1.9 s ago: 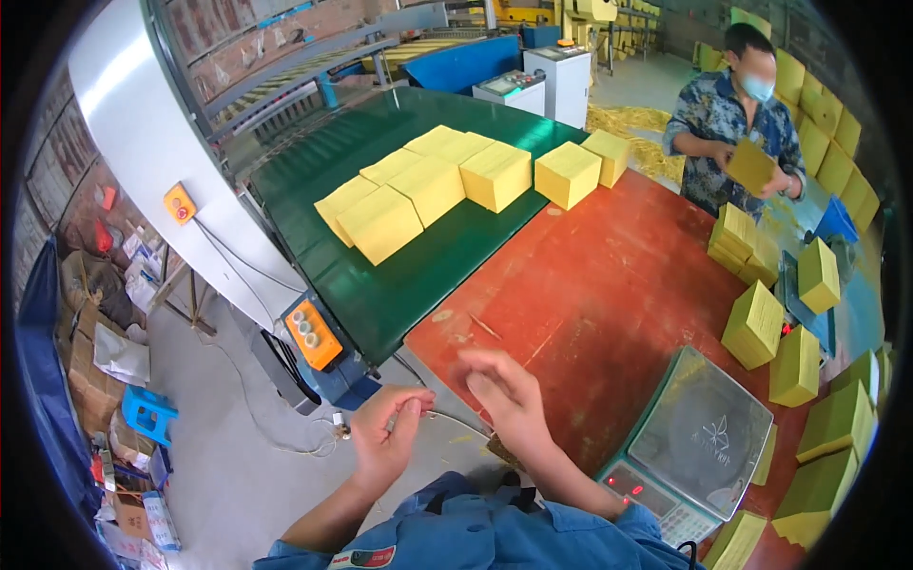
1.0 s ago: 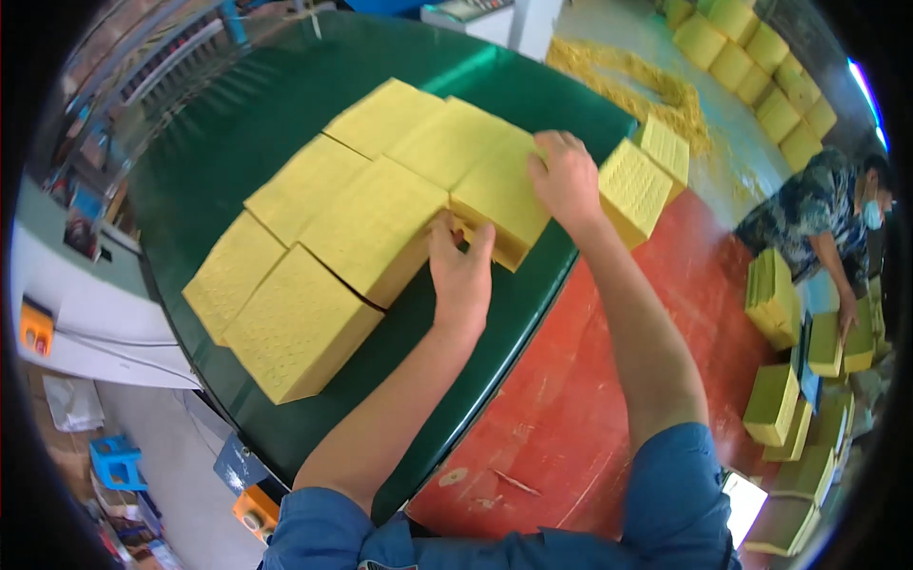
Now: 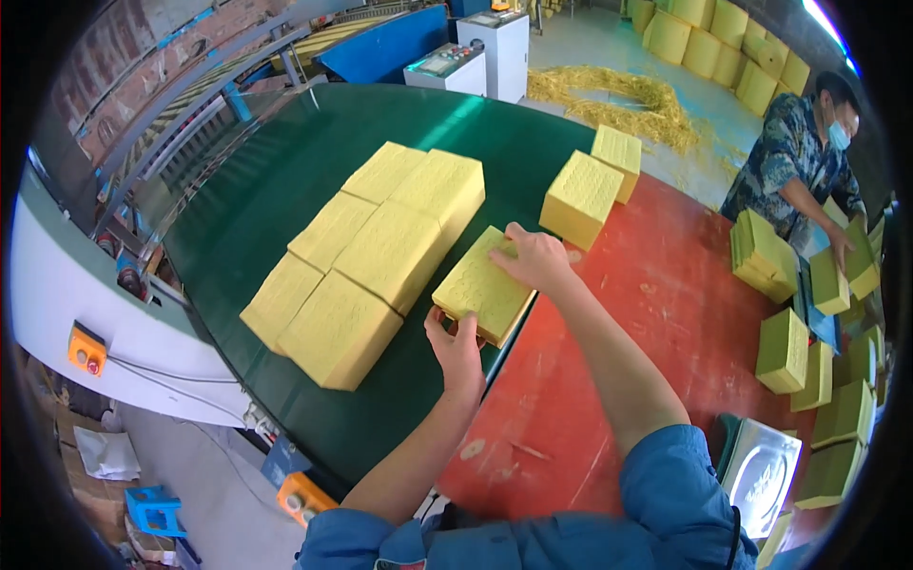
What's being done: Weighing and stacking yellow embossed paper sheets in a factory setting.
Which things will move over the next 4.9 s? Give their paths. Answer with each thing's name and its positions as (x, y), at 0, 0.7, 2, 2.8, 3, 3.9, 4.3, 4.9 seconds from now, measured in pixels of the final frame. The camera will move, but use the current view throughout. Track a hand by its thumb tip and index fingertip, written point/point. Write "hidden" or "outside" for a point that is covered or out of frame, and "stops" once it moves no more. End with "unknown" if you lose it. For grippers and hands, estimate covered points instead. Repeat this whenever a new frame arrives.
yellow embossed paper stack: (488, 285) (636, 536) (798, 498) (774, 475) stops
left hand: (472, 315)/(444, 305) (573, 545)/(564, 506) (764, 506)/(771, 487) (722, 516)/(719, 508) (686, 544)/(688, 534) (328, 338)/(318, 322) (334, 343)/(325, 329) (329, 320)/(326, 318)
right hand: (495, 258)/(515, 240) (651, 527)/(674, 501) (785, 549)/(803, 518) (765, 534)/(782, 513) (724, 567)/(734, 553) (340, 326)/(331, 299) (353, 330)/(349, 303) (357, 319)/(356, 292)

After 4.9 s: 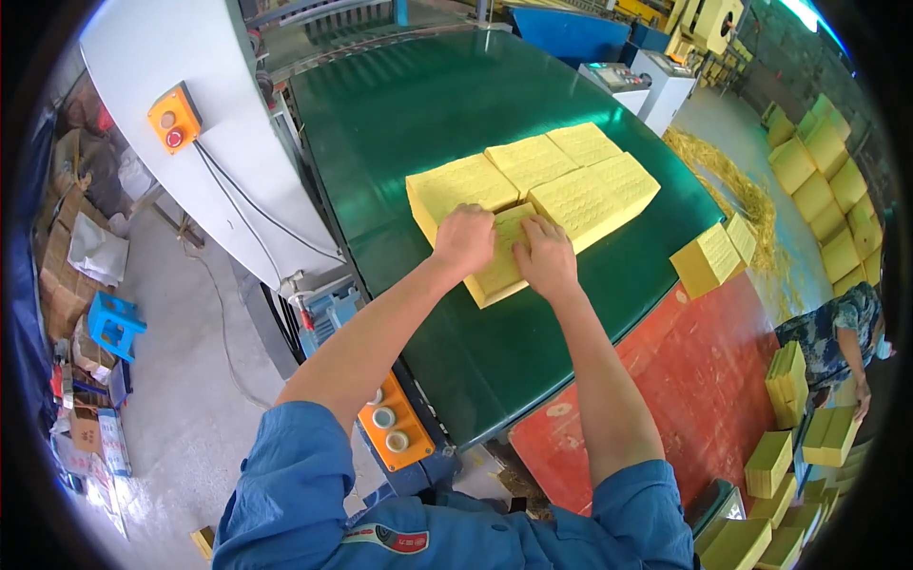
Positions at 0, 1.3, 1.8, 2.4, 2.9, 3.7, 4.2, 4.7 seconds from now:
yellow embossed paper stack: (502, 256) (577, 459) (618, 546) (600, 543) (603, 556) outside (767, 555) (765, 555)
left hand: (490, 232)/(485, 228) (577, 451)/(565, 419) (608, 542)/(595, 515) (592, 551)/(590, 526) (591, 558)/(593, 537) unknown
right hand: (516, 245)/(527, 222) (606, 453)/(619, 431) outside/(635, 564) outside/(589, 561) outside/(603, 565) unknown

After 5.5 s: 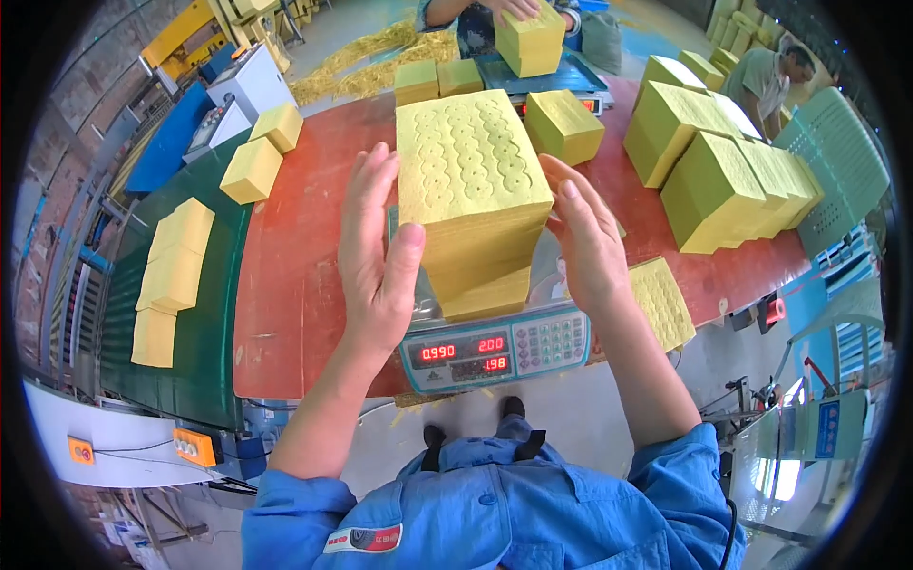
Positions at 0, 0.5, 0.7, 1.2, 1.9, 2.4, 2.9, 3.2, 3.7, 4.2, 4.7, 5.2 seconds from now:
thin bunch of yellow embossed sheets: hidden hidden hidden hidden (473, 149) (461, 146) (591, 229) (674, 280) (672, 290) (666, 295) (671, 309) (671, 309)
left hand: (417, 225)/(396, 162) (345, 265)/(327, 215) (359, 274)/(334, 221) (380, 282)/(366, 224) (452, 211)/(452, 190) (452, 205)/(451, 193) (558, 372)/(556, 345) (627, 367)/(646, 341) (636, 369)/(649, 343) (642, 375)/(650, 344) (607, 370)/(621, 350) (435, 269)/(439, 244)
right hand: (566, 182)/(542, 162) (603, 251)/(577, 227) (608, 261)/(579, 236) (607, 272)/(575, 246) (568, 274)/(538, 265) (568, 279)/(537, 270) (606, 306)/(600, 269) (685, 326)/(682, 303) (680, 323)/(676, 305) (686, 318)/(688, 299) (621, 342)/(622, 325) (528, 258)/(523, 229)

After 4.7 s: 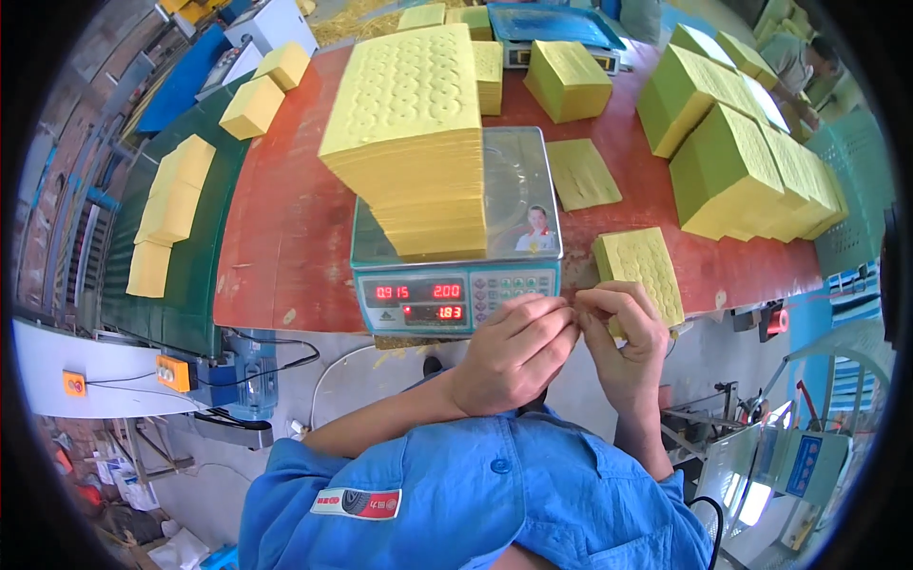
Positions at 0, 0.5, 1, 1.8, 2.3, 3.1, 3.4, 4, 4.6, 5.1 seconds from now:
yellow embossed paper stack: (432, 225) (432, 225) (432, 225) (432, 225) (432, 225) (432, 225) (432, 225) (432, 225) (432, 225) (448, 241)
yellow embossed paper stack: (407, 114) (407, 114) (407, 114) (407, 114) (407, 114) (407, 114) (407, 114) (407, 114) (407, 114) (439, 123)
few yellow embossed sheets: (404, 85) (404, 85) (398, 78) (429, 168) (605, 274) (639, 283) (636, 281) (647, 283) stops
left hand: (564, 345)/(580, 326) (353, 201)/(347, 173) (377, 155)/(366, 136) (372, 247)/(379, 214) (558, 357)/(579, 340) (622, 332)/(625, 323) (621, 342)/(625, 323) (625, 343)/(634, 324) (354, 189)/(345, 153) (363, 95)/(406, 99)
right hand: (584, 316)/(586, 297) (456, 197)/(444, 162) (470, 139)/(461, 116) (535, 187)/(554, 141) (655, 304)/(665, 272) (667, 300)/(670, 280) (670, 297)/(671, 278) (662, 302)/(663, 292) (496, 166)/(481, 121) (499, 95)/(471, 103)

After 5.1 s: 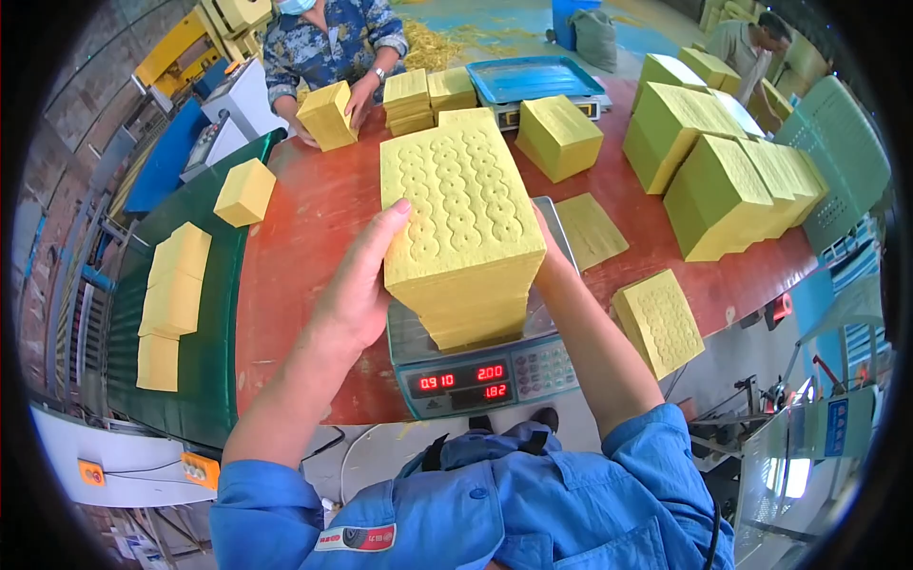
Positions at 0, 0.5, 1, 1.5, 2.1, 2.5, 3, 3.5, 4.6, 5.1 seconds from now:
yellow embossed paper stack: (475, 322) (471, 376) (522, 347) (705, 238) (662, 238) (673, 246) (688, 234) stops
yellow embossed paper stack: (459, 214) (443, 272) (471, 278) (656, 168) (648, 175) (676, 187) (684, 184) stops
left hand: (394, 203)/(429, 197) (388, 243)/(428, 245) (422, 253)/(453, 255) (602, 137)/(615, 142) (635, 167)/(628, 180) (659, 185)/(639, 179) (666, 257)/(643, 224) (657, 245)/(639, 234) (328, 567)/(317, 562) (224, 491)/(207, 486)
right hand: (509, 174)/(478, 183) (542, 284)/(530, 271) (540, 353)/(511, 349) (702, 244)/(678, 239) (667, 247)/(645, 247) (674, 276)/(661, 268) (671, 290)/(665, 275) (682, 292)/(671, 279) (340, 537)/(318, 533) (212, 455)/(203, 453)

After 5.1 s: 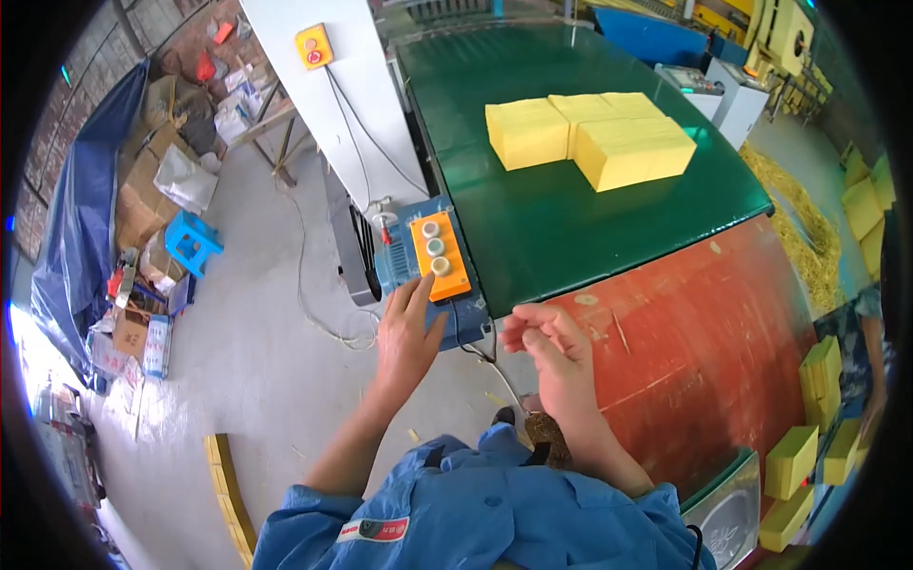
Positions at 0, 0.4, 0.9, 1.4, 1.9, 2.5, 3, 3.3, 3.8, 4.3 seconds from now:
yellow embossed paper stack: (611, 155) (611, 155) (611, 155) (611, 155) (611, 155) (611, 155) (611, 155) (611, 155) (670, 274) (669, 334)
left hand: (436, 313)/(432, 287) (437, 298)/(439, 273) (438, 297)/(438, 288) (437, 294)/(433, 293) (437, 292)/(434, 292) (433, 289)/(428, 288) (441, 284)/(439, 273) (586, 283)/(597, 271) (701, 262)/(704, 243) (694, 328)/(704, 305)
right hand: (524, 335)/(516, 314) (522, 288)/(514, 271) (454, 281)/(447, 268) (452, 287)/(447, 273) (450, 292)/(446, 277) (443, 297)/(439, 279) (464, 313)/(462, 293) (574, 324)/(579, 304) (689, 327)/(694, 317) (668, 371)/(685, 364)

